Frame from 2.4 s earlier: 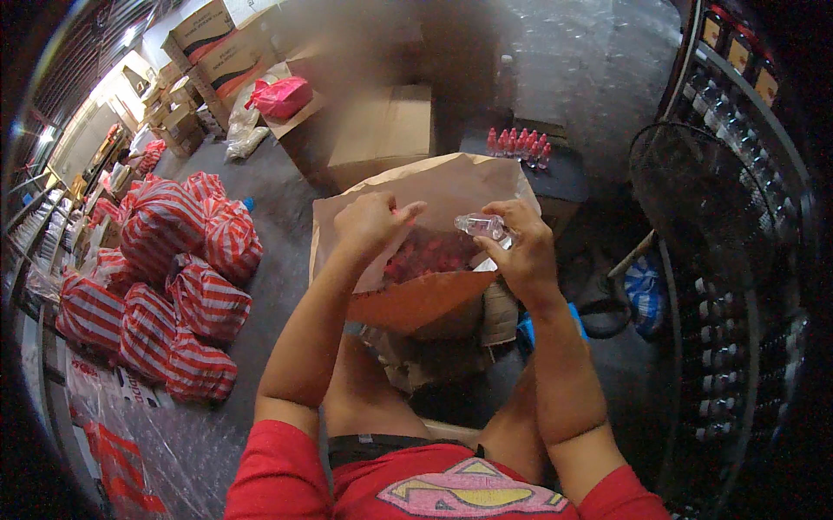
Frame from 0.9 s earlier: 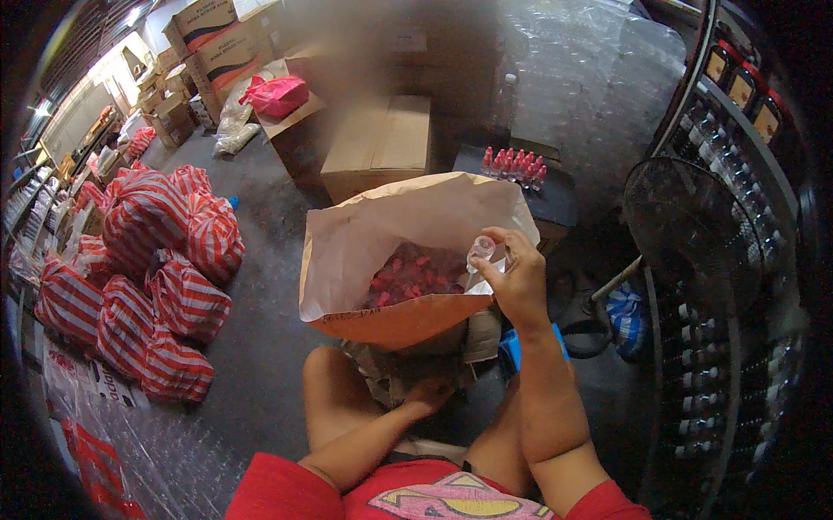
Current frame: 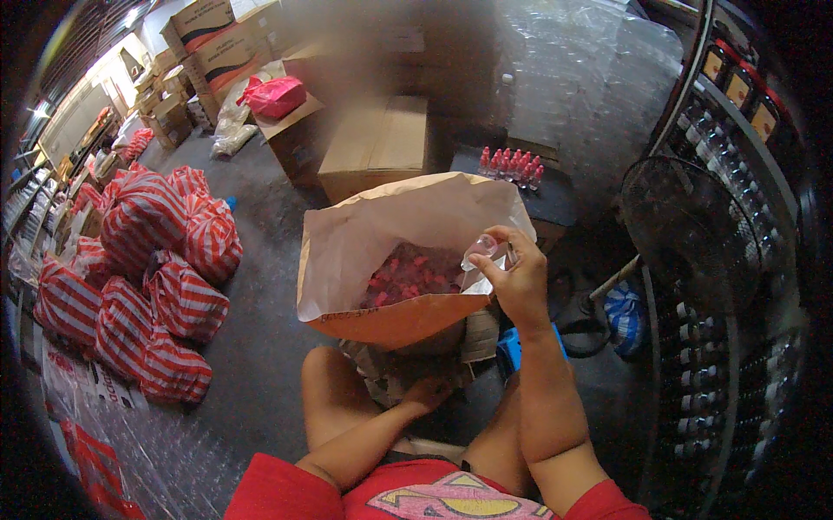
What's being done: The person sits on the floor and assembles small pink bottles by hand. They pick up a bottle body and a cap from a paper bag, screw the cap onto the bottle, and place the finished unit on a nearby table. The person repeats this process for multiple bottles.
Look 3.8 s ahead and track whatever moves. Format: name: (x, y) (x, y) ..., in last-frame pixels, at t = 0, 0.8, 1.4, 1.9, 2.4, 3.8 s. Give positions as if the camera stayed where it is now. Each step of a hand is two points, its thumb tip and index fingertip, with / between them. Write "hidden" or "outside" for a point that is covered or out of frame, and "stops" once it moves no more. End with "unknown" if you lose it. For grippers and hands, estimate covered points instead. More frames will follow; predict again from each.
small clear bottle with pink cap: (484, 250) (476, 256) (478, 222) (480, 155) (480, 165) hidden
thin metal blade tool: hidden hidden (598, 287) (575, 328) (581, 307) (461, 292)
left hand: (450, 390)/(447, 384) (454, 388)/(451, 382) (480, 199)/(483, 200) (481, 148)/(483, 145) (479, 158)/(473, 158) (350, 240)/(374, 247)
right hand: (478, 258)/(490, 237) (469, 262)/(483, 236) (577, 268)/(578, 263) (570, 329)/(569, 309) (581, 308)/(574, 294) (458, 296)/(452, 274)

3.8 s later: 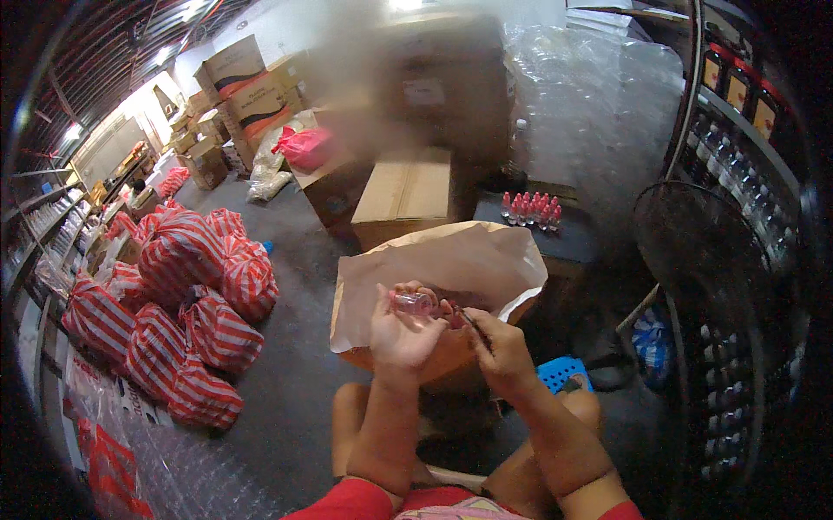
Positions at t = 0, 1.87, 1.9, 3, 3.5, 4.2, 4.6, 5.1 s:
small clear bottle with pink cap: (415, 302) (430, 315) (430, 315) (469, 341) (444, 347) (473, 318) (474, 319) (485, 296)
thin metal blade tool: (474, 326) (492, 296) (493, 294) (472, 313) (479, 302) (488, 289) (482, 291) (503, 287)
left hand: (378, 283)/(398, 289) (406, 305)/(424, 300) (408, 306)/(425, 299) (444, 330)/(445, 314) (422, 315)/(423, 318) (446, 307)/(456, 287) (445, 315)/(443, 310) (447, 315)/(445, 304)
right hand: (471, 330)/(466, 311) (467, 321)/(468, 308) (469, 317)/(470, 306) (469, 322)/(451, 331) (446, 362)/(437, 337) (490, 296)/(466, 305) (485, 300)/(465, 311) (492, 291)/(483, 288)

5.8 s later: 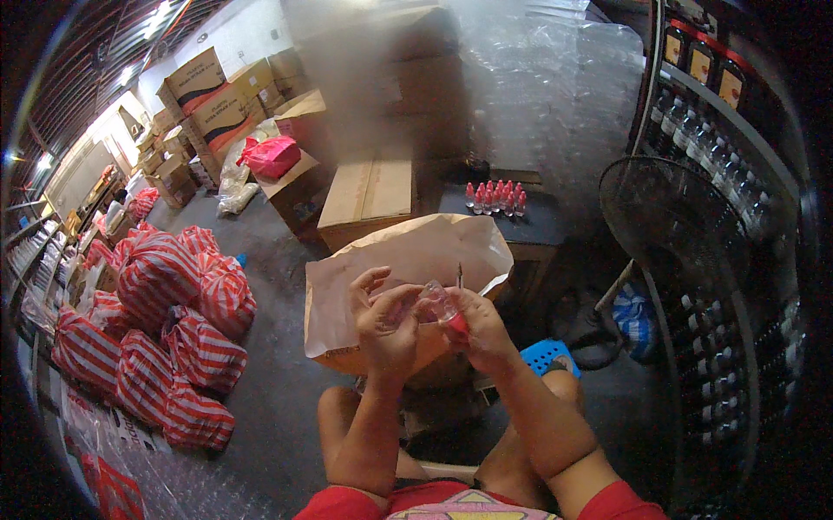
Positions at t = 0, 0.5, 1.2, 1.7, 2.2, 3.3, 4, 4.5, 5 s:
small clear bottle with pink cap: (445, 308) (436, 310) (432, 318) (437, 319) (436, 323) (435, 324) (430, 337) (432, 323) (415, 326)
thin metal blade tool: (459, 278) (452, 310) (454, 288) (451, 288) (446, 295) (443, 298) (434, 308) (458, 303) hidden
left hand: (428, 305)/(417, 290) (425, 316)/(413, 300) (427, 328)/(418, 317) (418, 325)/(406, 314) (412, 323)/(405, 315) (416, 323)/(405, 314) (407, 335)/(396, 327) (414, 323)/(408, 309) (407, 331)/(412, 304)
right hand: (456, 289)/(433, 297) (429, 324)/(430, 299) (450, 301)/(426, 302) (455, 295)/(428, 312) (452, 300)/(424, 323) (449, 302)/(421, 325) (442, 312)/(417, 335) (445, 313)/(427, 306) (416, 351)/(418, 306)

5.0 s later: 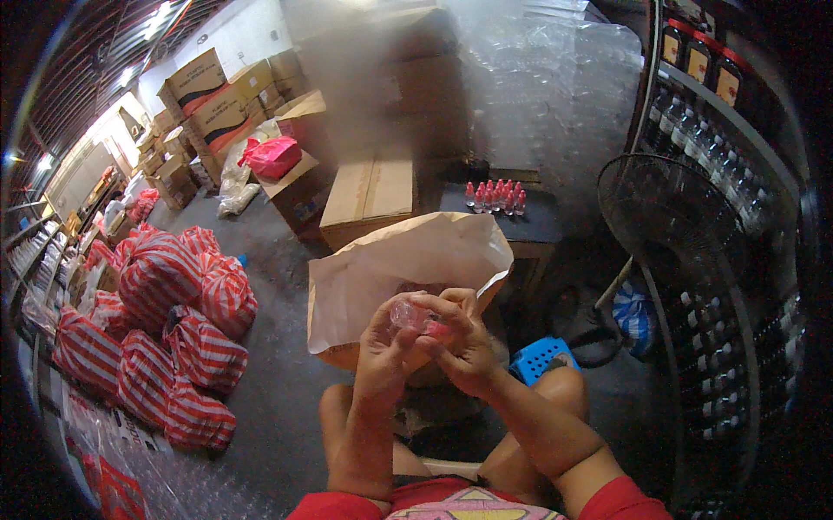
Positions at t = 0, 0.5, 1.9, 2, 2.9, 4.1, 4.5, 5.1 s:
small clear bottle with pink cap: (418, 320) (427, 323) (350, 311) (350, 310) (363, 318) (466, 329) (469, 332) (480, 325)
thin metal blade tool: hidden hidden (396, 341) (396, 341) (439, 313) (488, 286) (481, 293) (499, 281)
left hand: (410, 324)/(414, 299) (434, 338)/(426, 301) (337, 310)/(327, 281) (337, 310)/(326, 281) (351, 317)/(343, 288) (453, 357)/(451, 342) (460, 363)/(458, 352) (442, 346)/(439, 338)
right hand: (419, 345)/(420, 300) (426, 340)/(430, 308) (410, 354)/(404, 344) (411, 354)/(405, 343) (440, 321)/(436, 317) (457, 290)/(458, 309) (452, 300)/(459, 317) (467, 291)/(468, 303)

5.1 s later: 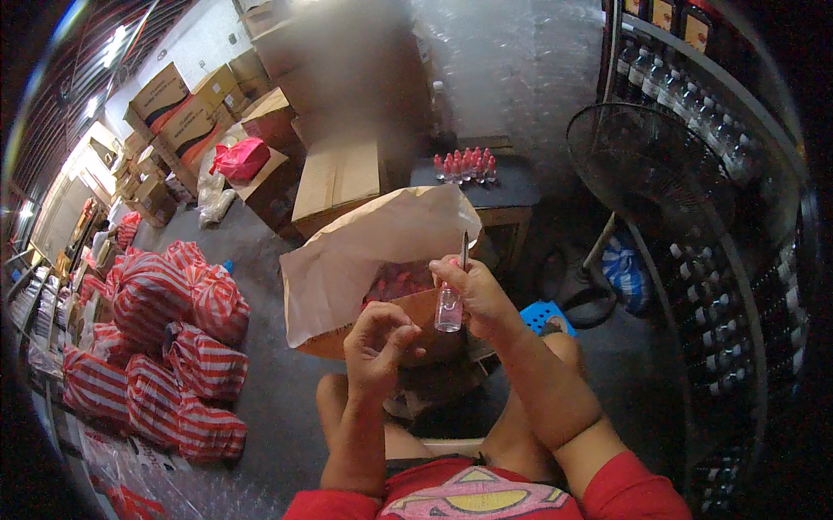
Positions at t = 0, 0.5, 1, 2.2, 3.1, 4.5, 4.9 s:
small clear bottle with pink cap: (450, 299) (374, 300) (315, 308) (343, 315) (436, 306) (380, 301) (359, 318)
thin metal blade tool: (465, 251) (421, 265) (371, 335) (387, 318) (448, 253) (417, 291) (395, 336)
left hand: (411, 325)/(408, 318) (362, 306)/(380, 292) (301, 307)/(319, 290) (318, 315)/(340, 299) (425, 326)/(412, 312) (369, 304)/(388, 293) (368, 305)/(372, 295)
right hand: (432, 265)/(435, 278) (423, 283)/(416, 281) (379, 345)/(380, 345) (392, 322)/(392, 321) (429, 268)/(438, 277) (403, 306)/(407, 305) (390, 341)/(389, 339)

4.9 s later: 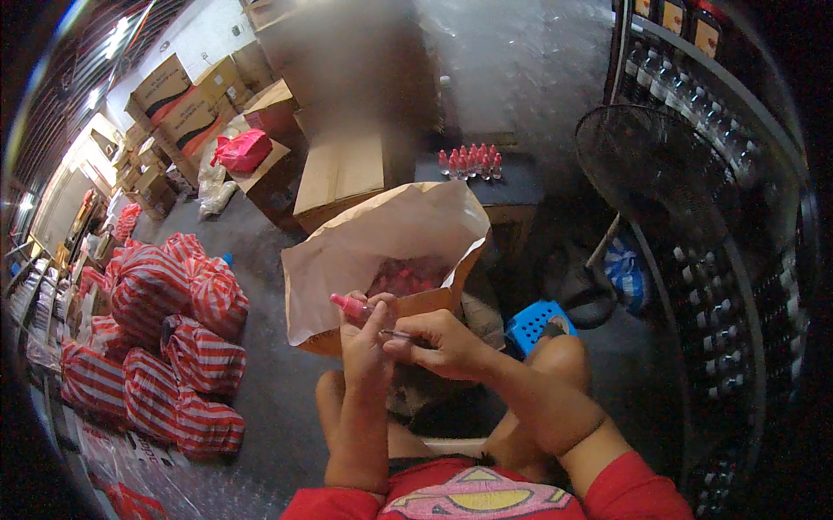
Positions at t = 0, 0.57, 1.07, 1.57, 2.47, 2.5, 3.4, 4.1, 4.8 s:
small clear bottle with pink cap: (363, 316) (371, 309) (402, 318) (429, 329) (411, 326) (413, 326) (428, 317) (400, 319) (337, 294)
thin metal blade tool: (401, 335) (446, 292) (486, 243) (534, 219) (441, 278) (444, 278) (469, 278) (447, 311) (376, 234)
clear plastic wrapper scrap: hidden (413, 322) (456, 271) (487, 255) (405, 279) (406, 281) hidden hidden hidden
left hand: (372, 303)/(377, 292) (379, 308)/(364, 286) (414, 329)/(408, 286) (426, 345)/(406, 285) (401, 321)/(422, 312) (402, 323)/(425, 314) (422, 326)/(434, 321) (387, 316)/(413, 301) (329, 296)/(346, 284)
right hand: (395, 341)/(394, 339) (428, 306)/(437, 321) (468, 251)/(478, 274) (523, 216)/(525, 247) (429, 303)/(412, 268) (433, 302)/(414, 271) (439, 290)/(451, 297) (435, 279)/(437, 281) (385, 248)/(391, 236)

